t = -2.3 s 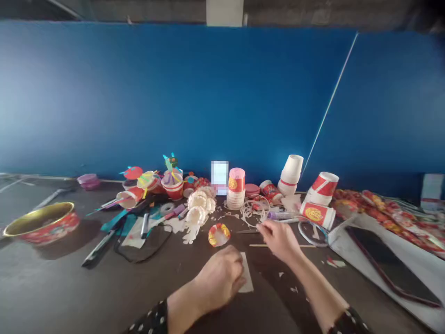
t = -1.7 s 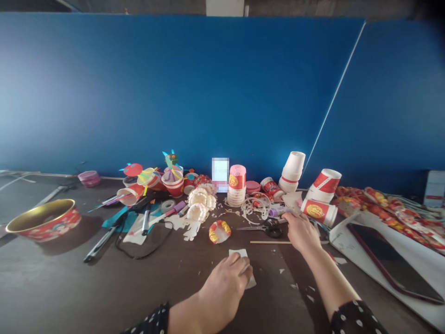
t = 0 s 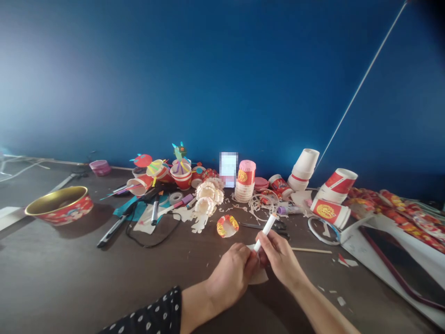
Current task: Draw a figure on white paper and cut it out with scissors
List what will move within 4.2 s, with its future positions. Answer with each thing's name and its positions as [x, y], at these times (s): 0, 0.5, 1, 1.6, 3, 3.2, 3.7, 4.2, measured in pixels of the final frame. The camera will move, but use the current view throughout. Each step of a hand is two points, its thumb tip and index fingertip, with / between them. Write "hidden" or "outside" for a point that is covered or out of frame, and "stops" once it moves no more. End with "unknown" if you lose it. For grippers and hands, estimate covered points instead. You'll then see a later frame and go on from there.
white marker with orange end: [265, 232] [268, 233] [264, 232] [269, 231] [271, 235] stops
left hand: [257, 255]/[257, 268] [255, 250]/[255, 266] [254, 248]/[256, 265] [254, 250]/[254, 265] [254, 249]/[256, 264] [254, 249]/[256, 263] [252, 249]/[254, 259] [252, 249]/[257, 252]

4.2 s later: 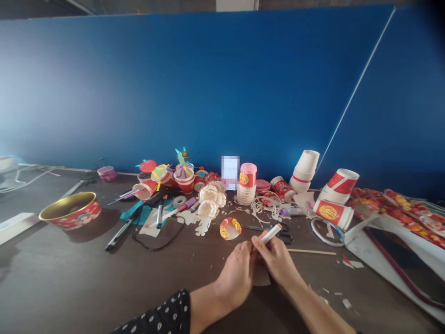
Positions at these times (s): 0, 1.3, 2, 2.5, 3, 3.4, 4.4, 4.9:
white marker with orange end: [270, 235] [277, 239] [280, 243] [281, 243] [278, 245] [278, 245] [271, 246] [271, 246]
small white paper piece: [261, 274] [261, 274] [261, 274] [261, 274] [261, 274] [261, 274] [255, 264] hidden
left hand: [255, 251]/[260, 254] [263, 260]/[265, 260] [258, 249]/[262, 249] [262, 260]/[262, 263] [266, 259]/[261, 244] [250, 267]/[248, 259] [255, 294]/[259, 275] unknown
right hand: [253, 238]/[257, 249] [259, 235]/[268, 251] [263, 230]/[270, 247] [262, 233]/[269, 251] [267, 230]/[273, 248] [271, 229]/[268, 245] [258, 241]/[261, 250] [257, 244]/[260, 252]

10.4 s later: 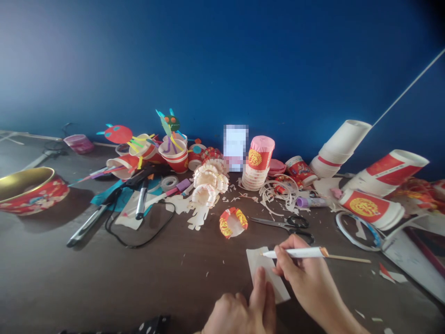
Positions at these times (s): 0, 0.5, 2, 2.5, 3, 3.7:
white marker with orange end: [296, 253] [297, 254] [303, 253] [304, 256] [311, 251] [289, 256]
right hand: [275, 245]/[281, 261] [276, 245]/[282, 260] [282, 248]/[290, 261] [283, 252]/[293, 265] [288, 242]/[294, 258] [274, 251]/[279, 264]

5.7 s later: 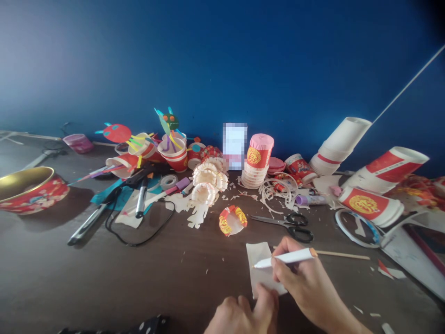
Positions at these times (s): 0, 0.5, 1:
white marker with orange end: [286, 259] [286, 262] [309, 250]
right hand: [273, 259]/[280, 270] [273, 263]/[281, 272] [292, 241]/[292, 248]

